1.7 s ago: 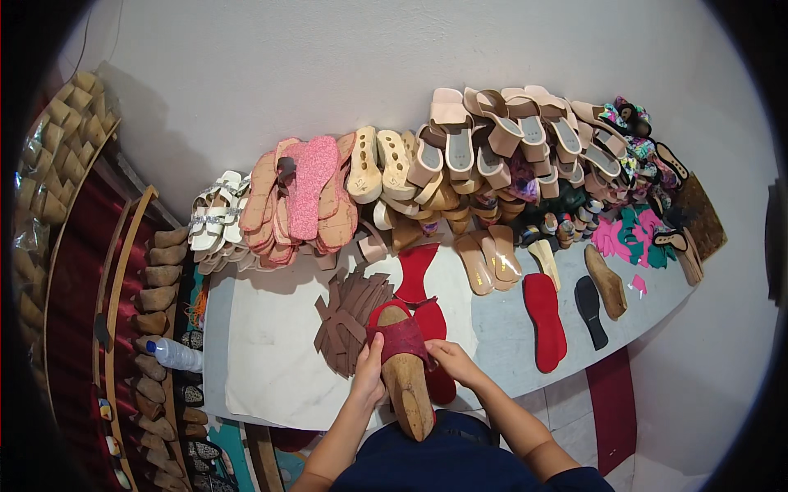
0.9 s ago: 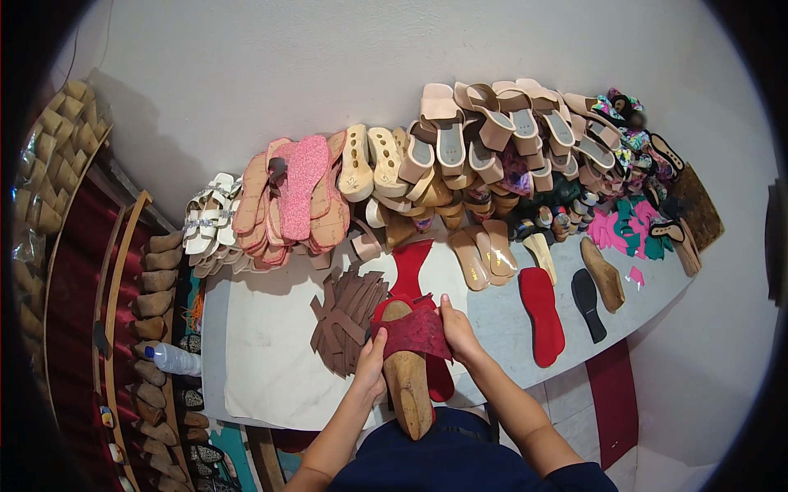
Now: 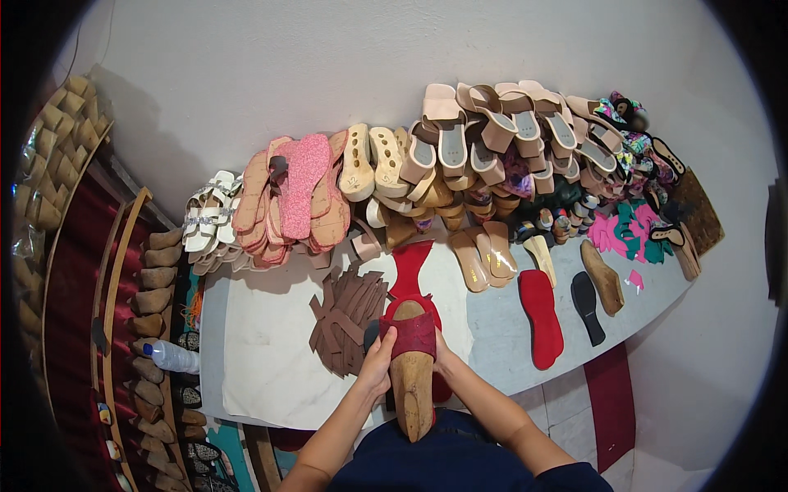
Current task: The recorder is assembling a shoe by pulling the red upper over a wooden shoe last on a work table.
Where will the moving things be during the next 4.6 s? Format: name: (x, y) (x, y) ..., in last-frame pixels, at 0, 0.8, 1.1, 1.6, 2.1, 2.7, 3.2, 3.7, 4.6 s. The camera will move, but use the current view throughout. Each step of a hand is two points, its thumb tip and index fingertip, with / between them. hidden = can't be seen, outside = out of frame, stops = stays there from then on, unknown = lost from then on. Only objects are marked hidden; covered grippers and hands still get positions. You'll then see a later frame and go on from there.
left hand: (391, 328)/(403, 324) (396, 326)/(401, 320) (387, 325)/(398, 322) (386, 325)/(399, 322) (401, 328)/(407, 321) (399, 320)/(410, 318) (389, 333)/(411, 330) (397, 356)/(416, 348) (403, 373)/(406, 362)
right hand: (421, 309)/(393, 316) (424, 305)/(427, 330) (425, 307)/(427, 330) (431, 308)/(423, 323) (433, 307)/(420, 321) (433, 309)/(422, 323) (438, 307)/(425, 321) (444, 307)/(431, 322) (447, 307)/(431, 320)

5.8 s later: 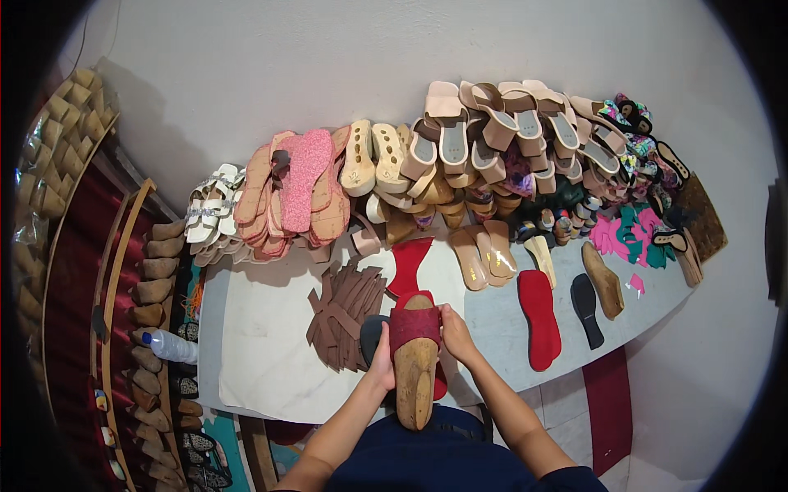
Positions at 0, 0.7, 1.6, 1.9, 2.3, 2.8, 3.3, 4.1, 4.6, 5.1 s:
wooden shoe last: (415, 363) (394, 351) (417, 361) (414, 362) (415, 361) (416, 362) (415, 364) (417, 364) (417, 365) (417, 355)
red sandal with maroon strap: (415, 326) (385, 317) (416, 324) (413, 326) (414, 323) (412, 324) (409, 328) (411, 328) (410, 329) (409, 318)
left hand: (382, 321)/(428, 330) (356, 320)/(397, 317) (375, 323)/(419, 324) (384, 321)/(418, 324) (386, 321)/(419, 325) (390, 321)/(422, 326) (385, 326)/(397, 323) (389, 327)/(397, 316) (384, 318)/(416, 316) (375, 309)/(413, 308)
right hand: (441, 306)/(429, 311) (418, 343)/(422, 320) (435, 287)/(411, 296) (431, 286)/(411, 293) (437, 284)/(419, 296) (429, 287)/(433, 312) (414, 297)/(427, 318) (421, 299)/(427, 321) (420, 300)/(424, 318) (430, 302)/(430, 296)

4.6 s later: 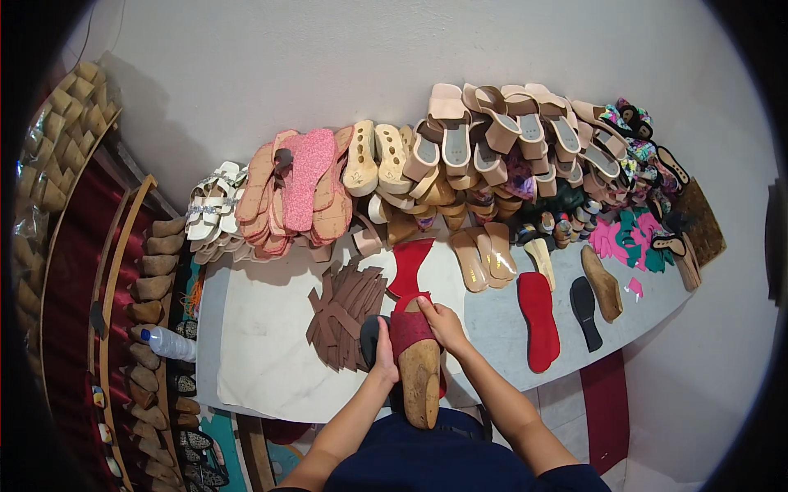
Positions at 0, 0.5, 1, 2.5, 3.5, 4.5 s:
wooden shoe last: (419, 364) (419, 355) (393, 332) (455, 328) stops
red sandal with maroon strap: (411, 328) (411, 317) (357, 291) (422, 301) (423, 303) (430, 312)
left hand: (386, 317)/(418, 316) (377, 308)/(415, 308) (325, 284)/(359, 277) (408, 310)/(410, 307) (410, 313)/(408, 323) (415, 319)/(418, 324)
right hand: (423, 299)/(425, 318) (433, 302)/(432, 296) (421, 370)/(413, 322) (442, 297)/(436, 297) (435, 302)/(434, 299) (468, 280)/(444, 273)

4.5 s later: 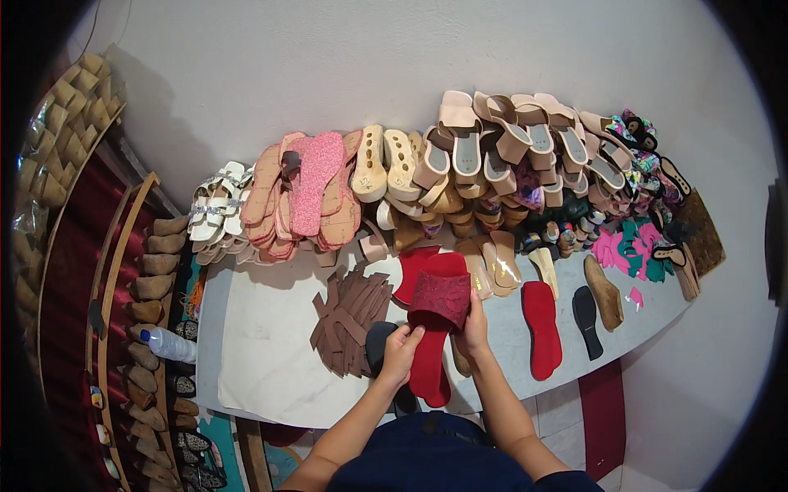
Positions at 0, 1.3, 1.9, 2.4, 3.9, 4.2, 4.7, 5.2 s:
red sandal with maroon strap: (436, 320) (430, 325) (424, 329) (426, 335) (417, 328) (423, 320) (393, 323) (405, 340)
left hand: (420, 327)/(423, 332) (415, 333)/(413, 327) (420, 343)/(427, 334) (425, 346)/(431, 340) (416, 334)/(428, 334) (419, 334)/(407, 322) (406, 330)/(417, 319) (406, 349)/(436, 344)
right hand: (474, 289)/(450, 281) (458, 297)/(449, 299) (451, 299)/(442, 302) (449, 300)/(445, 301) (439, 324)/(447, 299) (430, 329)/(428, 317) (407, 360)/(409, 321) (455, 296)/(445, 291)

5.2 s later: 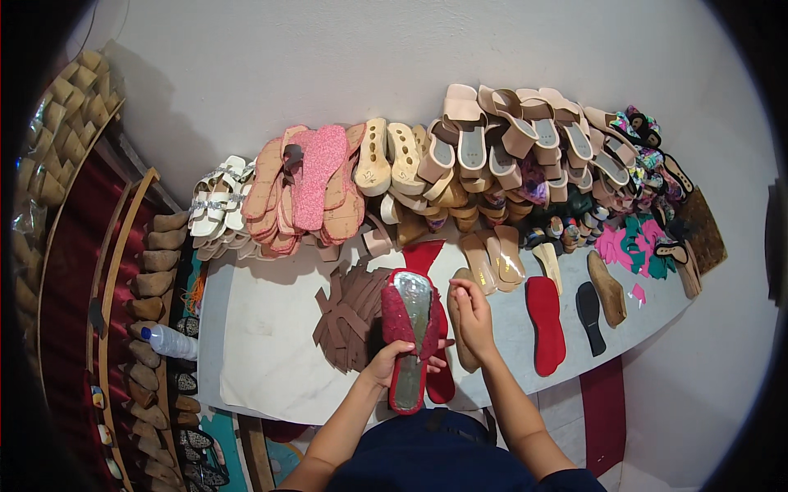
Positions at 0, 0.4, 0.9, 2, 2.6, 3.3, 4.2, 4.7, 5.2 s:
red sandal with maroon strap: (410, 336) (423, 356) (422, 358) (420, 364) (423, 367) (430, 366) (426, 360) stops
left hand: (411, 345)/(441, 340) (430, 364)/(448, 361) (439, 373)/(431, 350) (435, 377)/(429, 357) (416, 370)/(429, 358) (429, 373)/(431, 361) (426, 375)/(429, 362) (435, 383)/(432, 362) (442, 392)/(435, 391)
right hand: (461, 292)/(451, 287) (443, 290)/(450, 305) (442, 291)/(449, 303) (417, 341)/(401, 338) (424, 350)/(405, 343) (392, 300)/(413, 315) (445, 296)/(439, 304) (455, 292)/(445, 310) (453, 310)/(438, 306)

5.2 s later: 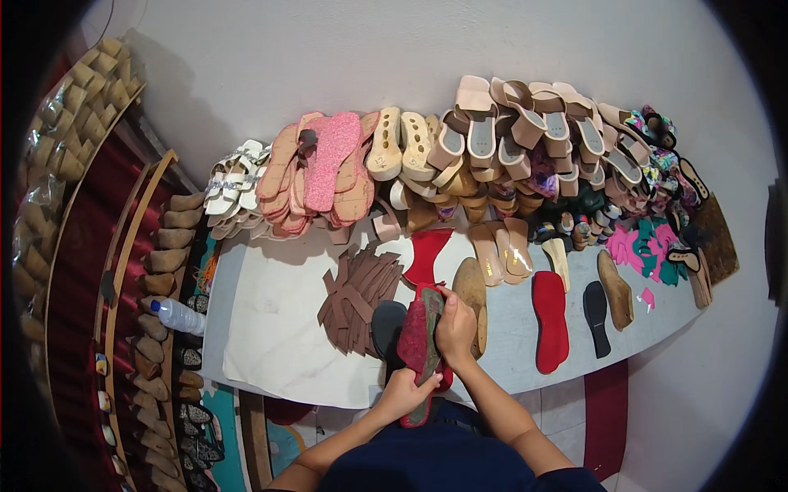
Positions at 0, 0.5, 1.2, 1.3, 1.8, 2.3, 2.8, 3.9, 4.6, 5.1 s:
red sandal with maroon strap: (421, 348) (431, 354) (402, 367) (397, 369) (345, 356) (337, 342) (344, 331) (333, 332) (349, 341) (389, 340)
black rubber outsole: (387, 335) (387, 335) (390, 340) (391, 340) (393, 343) (402, 344) (347, 339) (347, 327) (365, 341) (409, 337)
left hand: (439, 380)/(433, 378) (418, 360)/(447, 365) (399, 375)/(418, 374) (392, 375)/(411, 374) (327, 356)/(360, 356) (318, 339)/(351, 342) (329, 335)/(353, 330) (357, 358)/(363, 344) (364, 369)/(376, 353) (386, 383)/(413, 361)
right hand: (453, 296)/(440, 292) (478, 278)/(439, 288) (464, 297)/(440, 309) (461, 299)/(440, 310) (386, 357)/(415, 324) (391, 348)/(428, 314) (342, 342)/(377, 312) (364, 283)/(375, 280) (380, 255)/(389, 284) (426, 255)/(424, 285)

